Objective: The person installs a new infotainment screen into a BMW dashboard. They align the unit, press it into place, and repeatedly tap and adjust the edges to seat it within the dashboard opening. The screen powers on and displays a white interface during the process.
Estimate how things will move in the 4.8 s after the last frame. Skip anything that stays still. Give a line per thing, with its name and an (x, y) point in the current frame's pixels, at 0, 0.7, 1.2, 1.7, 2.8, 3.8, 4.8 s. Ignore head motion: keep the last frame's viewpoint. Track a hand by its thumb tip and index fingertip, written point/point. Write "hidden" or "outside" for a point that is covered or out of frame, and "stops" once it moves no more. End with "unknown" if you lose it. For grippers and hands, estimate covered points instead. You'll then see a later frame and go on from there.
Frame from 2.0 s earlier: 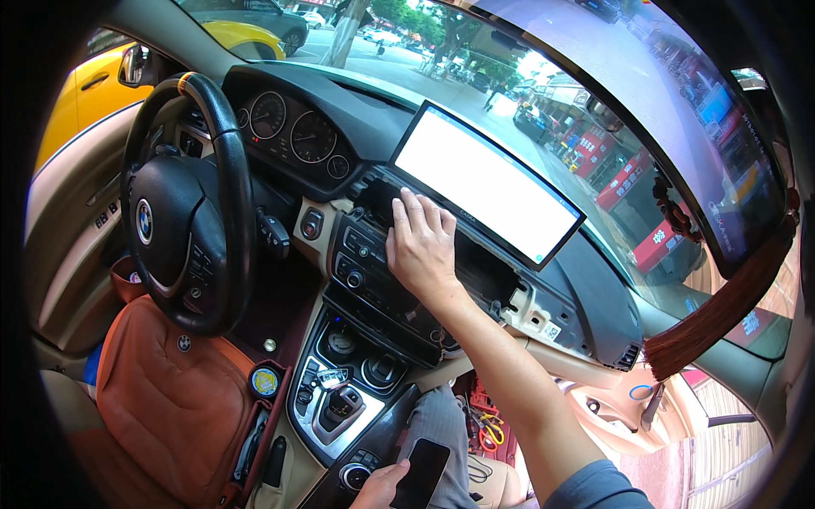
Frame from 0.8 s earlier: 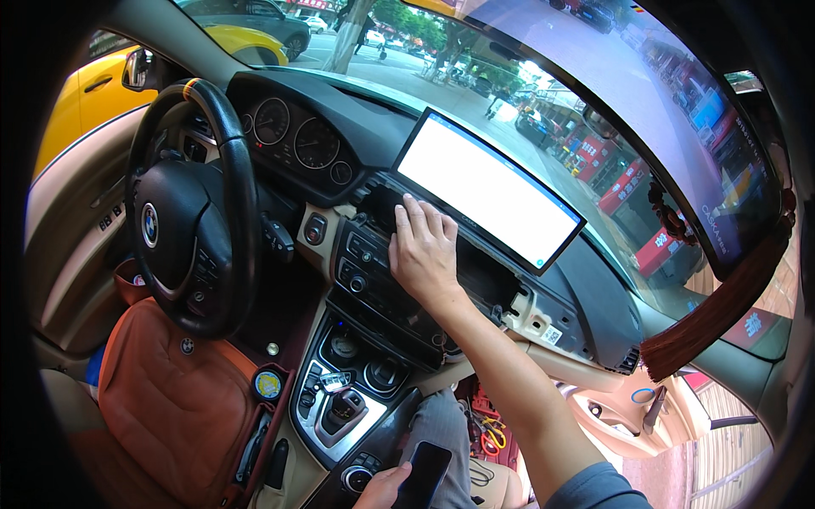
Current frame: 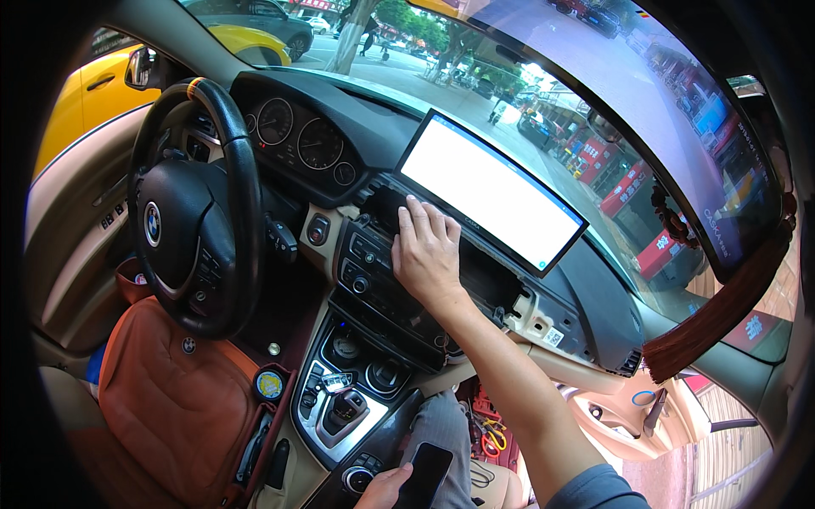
left hand: (410, 466)/(419, 470) (409, 466)/(419, 471) (409, 466)/(418, 471) (413, 467)/(424, 469) (410, 462)/(435, 470) stops

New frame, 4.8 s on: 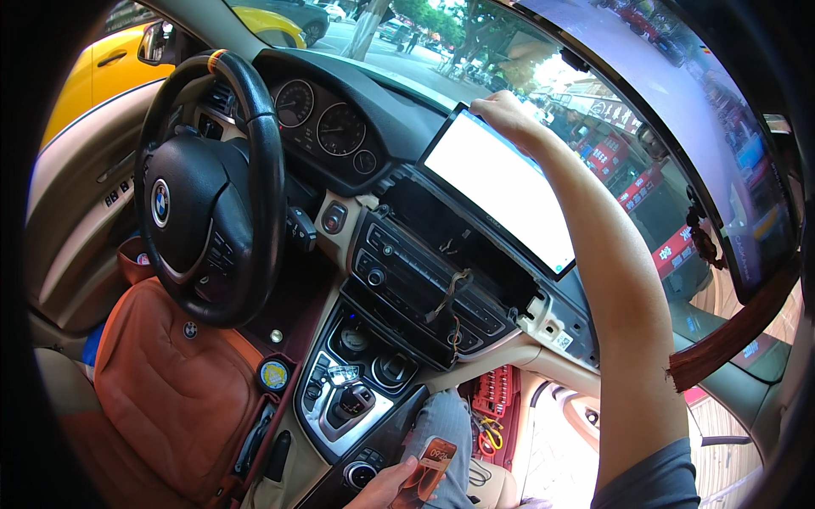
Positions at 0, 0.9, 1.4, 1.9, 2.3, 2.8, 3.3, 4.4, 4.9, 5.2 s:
black smartphone: (425, 473) (426, 478) (422, 478) (420, 472) (400, 466) (408, 469) (406, 468) (402, 465) stops
left hand: (412, 455)/(438, 465) (414, 460)/(436, 470) (408, 461)/(431, 469) (403, 454)/(428, 461) (382, 450)/(413, 457) (388, 451)/(419, 457) (388, 449)/(422, 456) (384, 447)/(416, 455) stops
right hand: (469, 107)/(476, 123) (523, 320)/(520, 301) (577, 291)/(580, 275) (587, 272)/(595, 256) (567, 284)/(585, 265) (585, 261)/(581, 247) (564, 271)/(577, 252) (441, 203)/(448, 169) (468, 232)/(468, 206) (467, 229)/(466, 204)

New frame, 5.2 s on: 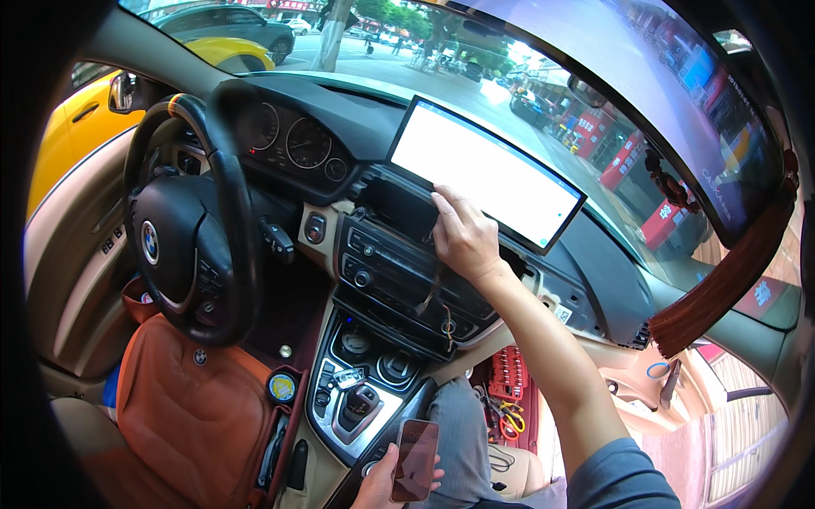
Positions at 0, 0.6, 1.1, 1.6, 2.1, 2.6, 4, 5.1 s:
right hand: (445, 218)/(439, 193) (447, 218)/(439, 196) (543, 240)/(568, 213) (564, 215)/(556, 209) (568, 218)/(556, 215) stops

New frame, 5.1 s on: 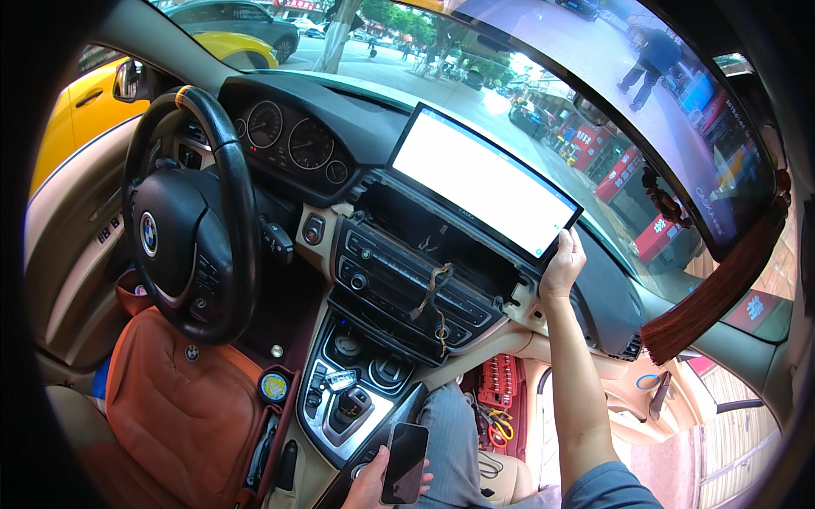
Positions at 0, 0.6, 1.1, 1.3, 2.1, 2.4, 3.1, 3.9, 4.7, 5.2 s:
right hand: (564, 231)/(554, 228) (453, 121)/(463, 102) (429, 106)/(441, 114) (439, 93)/(445, 92) (404, 195)/(414, 158) (397, 181)/(416, 140) (440, 241)/(440, 209) (579, 228)/(565, 220) (573, 229)/(559, 224) (574, 229)/(557, 228)

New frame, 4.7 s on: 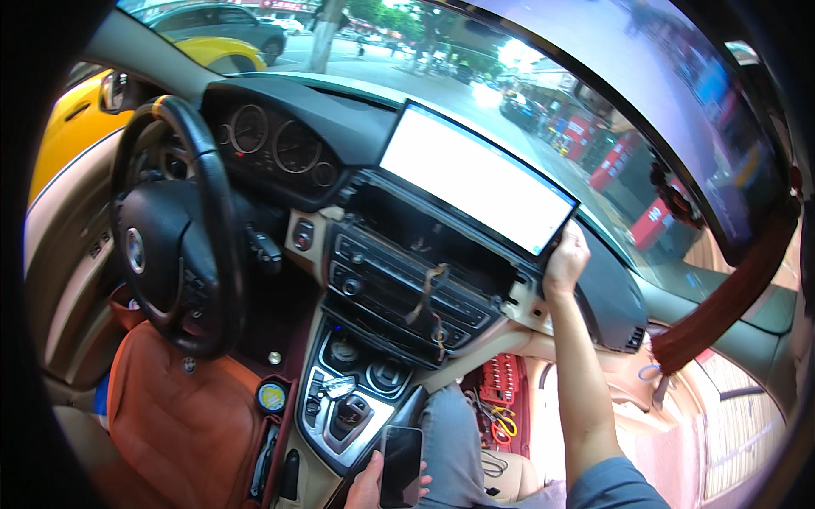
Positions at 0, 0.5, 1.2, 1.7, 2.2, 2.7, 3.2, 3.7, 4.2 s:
right hand: (570, 223)/(556, 219) (571, 224)/(554, 223) (570, 224)/(554, 221) (487, 132)/(492, 114) (417, 106)/(432, 118) (418, 141)/(415, 121) (397, 199)/(397, 172) (398, 203)/(399, 171) (401, 202)/(394, 175)

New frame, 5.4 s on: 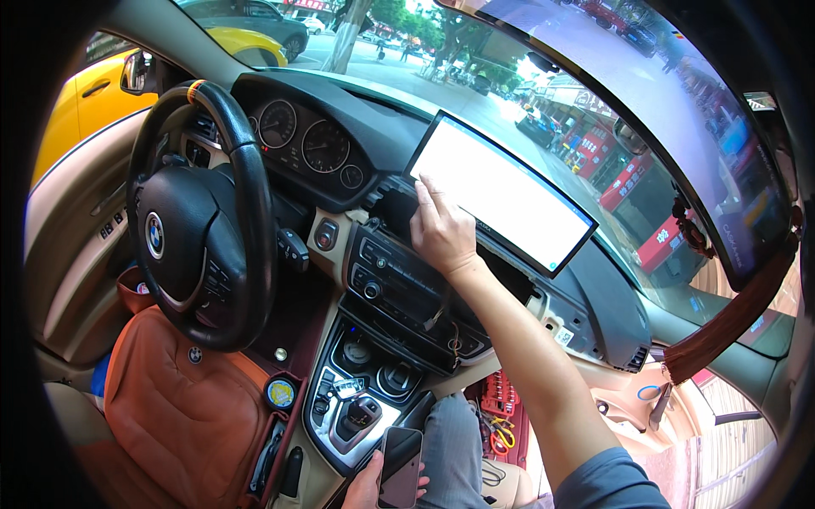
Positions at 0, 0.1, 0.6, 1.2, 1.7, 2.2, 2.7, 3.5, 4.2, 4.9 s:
right hand: (423, 211)/(421, 182) (422, 213)/(420, 185) (422, 214)/(421, 186) (422, 214)/(421, 187) (421, 215)/(419, 190) (420, 215)/(418, 189) (421, 215)/(419, 190) (473, 141)/(473, 119) (449, 115)/(456, 125) (451, 114)/(469, 132)

